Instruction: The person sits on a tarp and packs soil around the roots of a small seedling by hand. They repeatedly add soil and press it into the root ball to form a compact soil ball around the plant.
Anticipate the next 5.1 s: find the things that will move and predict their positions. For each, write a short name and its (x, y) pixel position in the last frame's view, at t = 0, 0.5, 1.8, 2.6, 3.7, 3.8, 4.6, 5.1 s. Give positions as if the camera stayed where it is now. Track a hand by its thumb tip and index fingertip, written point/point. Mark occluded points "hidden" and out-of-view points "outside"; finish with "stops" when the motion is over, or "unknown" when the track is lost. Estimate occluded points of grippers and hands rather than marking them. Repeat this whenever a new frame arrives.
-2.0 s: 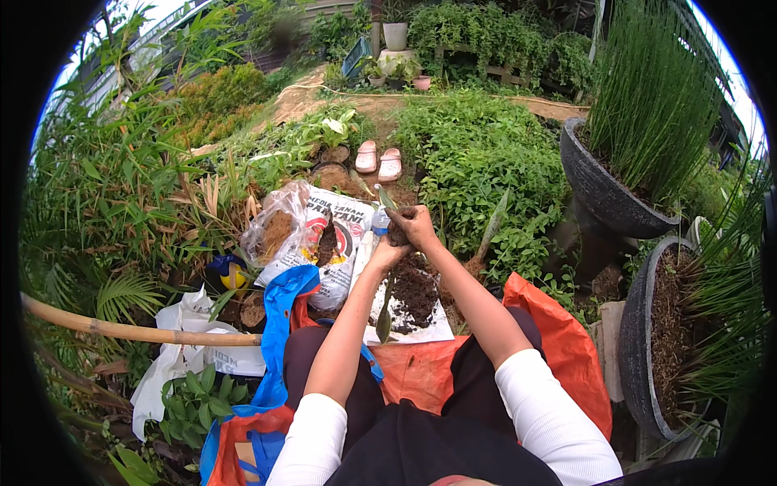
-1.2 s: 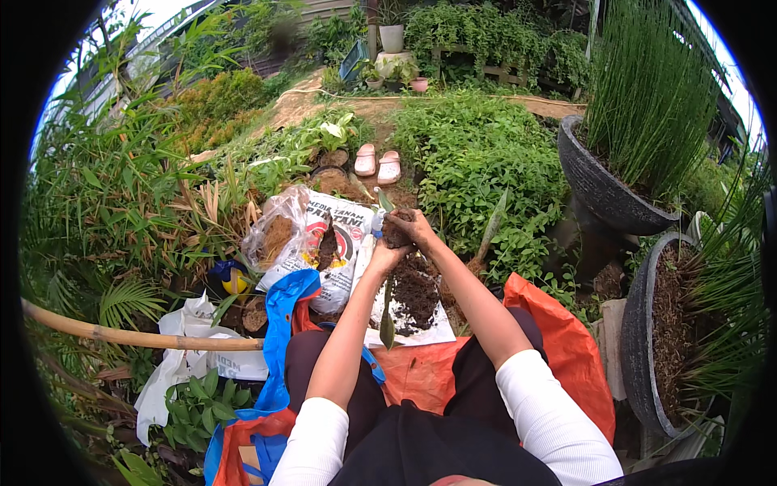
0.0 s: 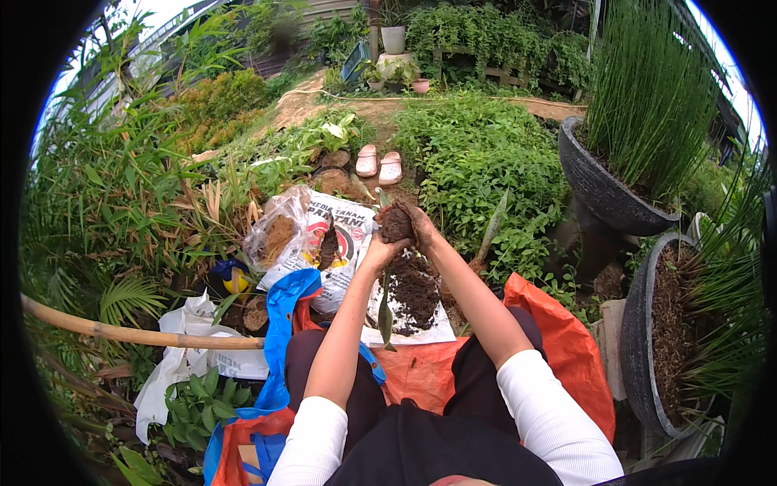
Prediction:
right hand: (405, 197)/(388, 208) (396, 201)/(394, 201) (380, 223)/(388, 209) (384, 242)/(379, 202) (381, 216)/(378, 211) (385, 213)/(380, 210) (387, 210)/(380, 212) (391, 206)/(383, 212)

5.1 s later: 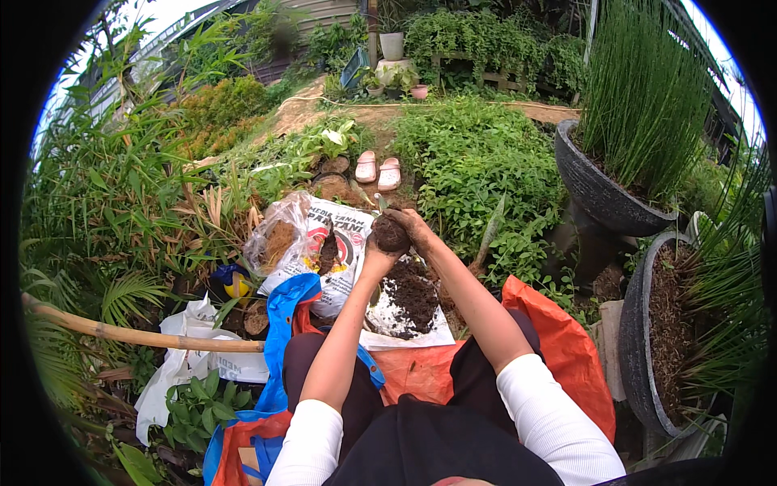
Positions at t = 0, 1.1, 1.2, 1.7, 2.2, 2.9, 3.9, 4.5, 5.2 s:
snake plant seedling with soil ball: (390, 234) (389, 231) (391, 231) (389, 232) (384, 232) (382, 232) (392, 238) (390, 239) (410, 227)
left hand: (408, 244)/(395, 225) (407, 242)/(400, 223) (410, 242)/(402, 225) (406, 242)/(399, 229) (402, 239)/(397, 222) (400, 239)/(392, 220) (405, 247)/(392, 228) (401, 248)/(390, 228) (393, 240)/(376, 213)
right hand: (388, 211)/(380, 217) (380, 221)/(386, 215) (383, 220)/(389, 215) (376, 221)/(385, 217) (387, 215)/(393, 210) (374, 221)/(377, 211) (379, 216)/(384, 223) (387, 219)/(382, 225) (408, 207)/(404, 213)

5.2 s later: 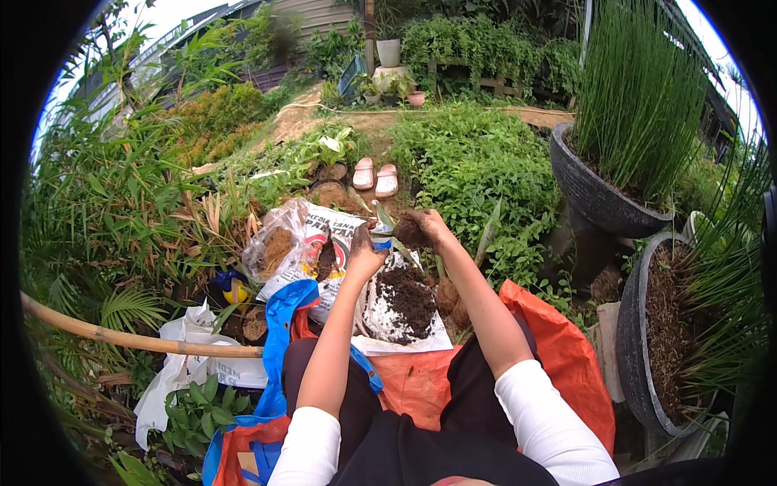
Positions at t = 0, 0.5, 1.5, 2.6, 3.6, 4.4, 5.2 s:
snake plant seedling with soil ball: (409, 232) (381, 240) (384, 246) (386, 250) (391, 250) (390, 255) (394, 258)
left hand: (392, 246)/(375, 219) (361, 232)/(379, 223) (369, 235)/(387, 228) (368, 243)/(383, 233) (370, 242)/(389, 234) (375, 246)/(391, 240) (378, 251)/(398, 249)
right hand: (407, 213)/(403, 218) (382, 218)/(390, 213) (381, 220)/(386, 224) (378, 226)/(377, 236) (389, 217)/(385, 230) (385, 224)/(385, 237) (392, 237)/(388, 243)

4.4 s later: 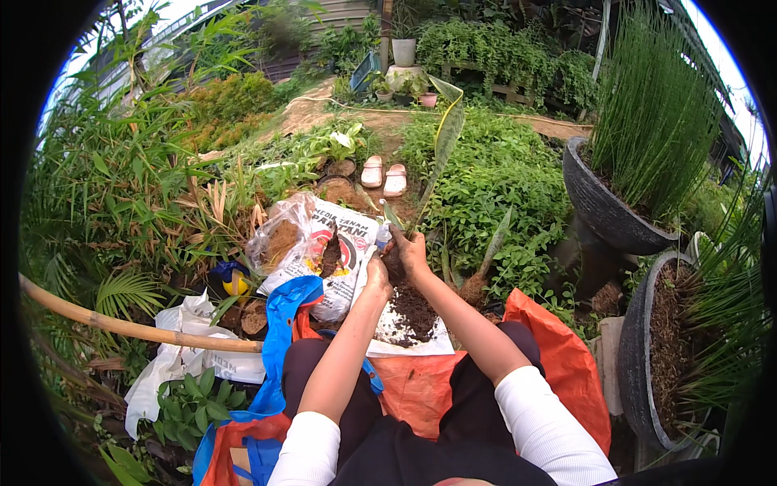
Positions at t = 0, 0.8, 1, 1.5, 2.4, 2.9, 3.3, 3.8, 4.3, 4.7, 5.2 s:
right hand: (393, 226)/(392, 239) (399, 239)/(394, 245) (398, 243)/(395, 253) (409, 230)/(405, 238) (402, 237)/(400, 246) (405, 230)/(399, 242) (392, 246)/(390, 255) (393, 246)/(391, 255) (398, 248)/(392, 256) (400, 247)/(390, 243) (407, 241)/(395, 245)

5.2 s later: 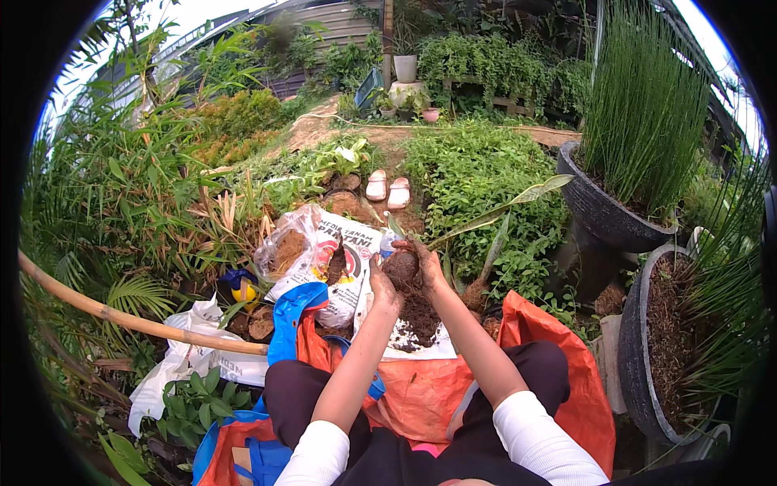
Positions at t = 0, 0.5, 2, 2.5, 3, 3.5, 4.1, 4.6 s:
left hand: (375, 254)/(401, 248) (364, 255)/(383, 245) (392, 244)/(403, 242) (392, 244)/(400, 240) (396, 242)/(406, 241) (392, 241)/(405, 239) (382, 239)/(403, 239) (396, 242)/(394, 243)
right hand: (408, 244)/(397, 248) (404, 241)/(399, 240) (410, 237)/(417, 231) (404, 241)/(397, 242) (415, 233)/(403, 237) (412, 238)/(404, 236) (423, 239)/(405, 240) (418, 234)/(405, 243)

